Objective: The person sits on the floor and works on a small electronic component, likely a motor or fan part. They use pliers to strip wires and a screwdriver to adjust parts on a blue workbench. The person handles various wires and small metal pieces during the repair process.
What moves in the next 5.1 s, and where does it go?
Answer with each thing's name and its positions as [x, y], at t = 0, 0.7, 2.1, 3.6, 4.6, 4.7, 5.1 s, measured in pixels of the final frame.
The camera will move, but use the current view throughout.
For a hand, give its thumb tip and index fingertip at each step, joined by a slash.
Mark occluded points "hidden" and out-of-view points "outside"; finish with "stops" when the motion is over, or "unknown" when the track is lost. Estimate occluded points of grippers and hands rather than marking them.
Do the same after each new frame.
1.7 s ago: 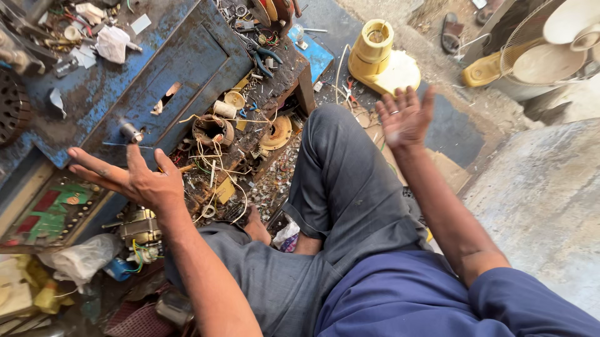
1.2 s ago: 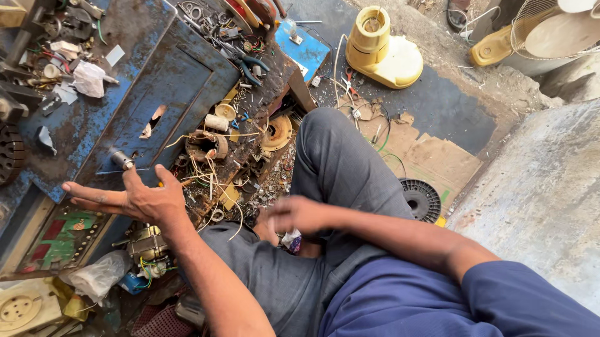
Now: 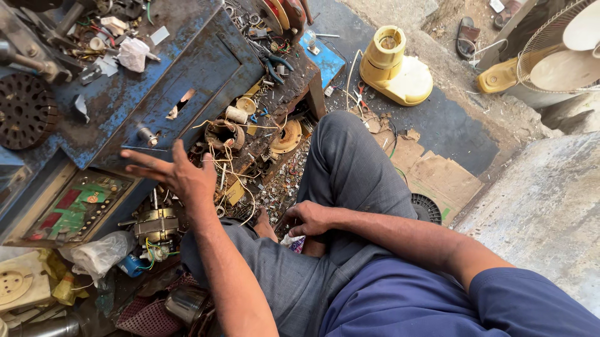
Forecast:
cream-coloured stator lead wire: [236, 177] [236, 177] [236, 177] [230, 176] [176, 170] [173, 173] [185, 177]
left hand: [210, 155]/[182, 143] [214, 165]/[196, 154] [212, 160]/[206, 157] [223, 177]/[222, 168] [140, 184]/[139, 184] [133, 190]/[135, 190] [158, 190]/[154, 181]

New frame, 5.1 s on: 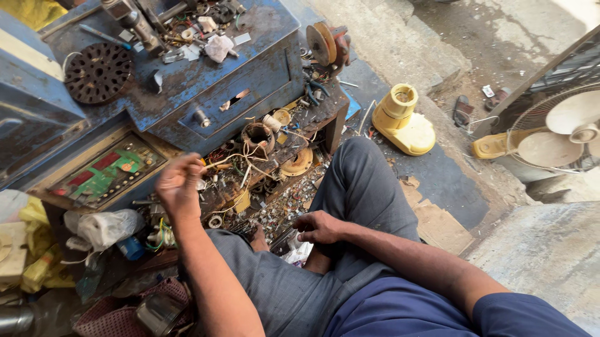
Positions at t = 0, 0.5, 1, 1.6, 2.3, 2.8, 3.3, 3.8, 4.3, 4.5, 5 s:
cream-coloured stator lead wire: [223, 161] [226, 166] [228, 164] [221, 157] [207, 162] [215, 170] [222, 178] [215, 180] [217, 178] [222, 177] [225, 178]
left hand: [199, 166]/[196, 158] [201, 167]/[199, 158] [211, 174]/[216, 165] [186, 170]/[188, 163] [165, 178]/[157, 178] [235, 190]/[225, 179] [231, 193]/[218, 183] [234, 193]/[219, 182] stops
right hand: [300, 238]/[296, 226] [298, 240]/[293, 227] [300, 237]/[296, 225] [300, 240]/[295, 227] [297, 241]/[292, 229] [298, 242]/[291, 226] [297, 242]/[291, 228] [297, 247]/[289, 232] [303, 256]/[291, 251] [301, 258]/[291, 246] [301, 261]/[289, 249]

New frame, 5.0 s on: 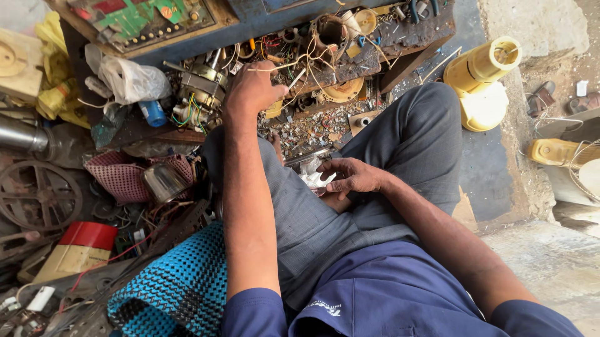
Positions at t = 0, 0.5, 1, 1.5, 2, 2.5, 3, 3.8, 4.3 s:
cream-coloured stator lead wire: [279, 67] [283, 68] [286, 69] [294, 61] [294, 61] [292, 66] stops
left hand: [285, 92]/[273, 71] [288, 94]/[276, 73] [296, 95]/[285, 75] [299, 92]/[288, 68] [300, 93]/[288, 70] [276, 31]/[258, 14] [287, 48]/[274, 27] [298, 80]/[279, 42] [300, 80]/[282, 42]
right hand: [328, 188]/[317, 171] [330, 179]/[320, 164] [330, 182]/[322, 165] [329, 206]/[327, 201] [328, 188]/[338, 196] [329, 192]/[331, 194] stops

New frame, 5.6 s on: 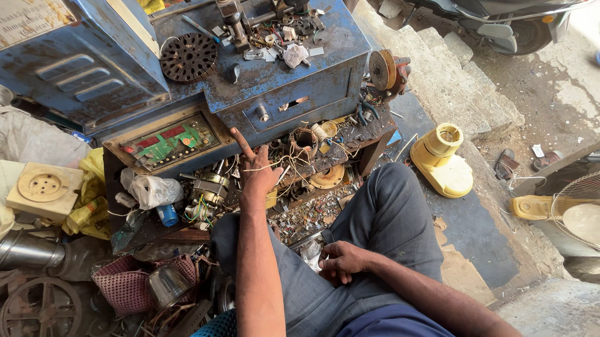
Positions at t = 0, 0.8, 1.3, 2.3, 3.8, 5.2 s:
cream-coloured stator lead wire: [274, 164] [271, 163] [262, 164] [267, 169] [275, 152] [306, 180]
left hand: [282, 172]/[265, 146] [287, 175]/[272, 153] [283, 175]/[267, 149] [285, 173]/[274, 147] [255, 153]/[258, 148] [330, 201]/[327, 200]
right hand: [321, 264]/[322, 266] [442, 333]/outside unknown

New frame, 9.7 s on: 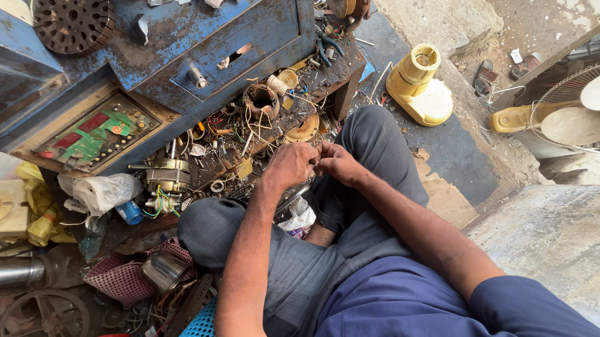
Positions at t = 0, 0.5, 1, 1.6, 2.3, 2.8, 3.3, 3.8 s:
cream-coloured stator lead wire: [269, 143] [270, 142] [268, 138] [270, 141] [270, 141] [268, 141] [250, 130] [224, 120]
left hand: [310, 162]/[309, 161] [308, 163]/[311, 159] [298, 160]/[295, 161] [307, 162]/[306, 161] [306, 161]/[306, 162] [311, 163]/[313, 159] [232, 116]/[233, 114] [182, 115]/[180, 111]

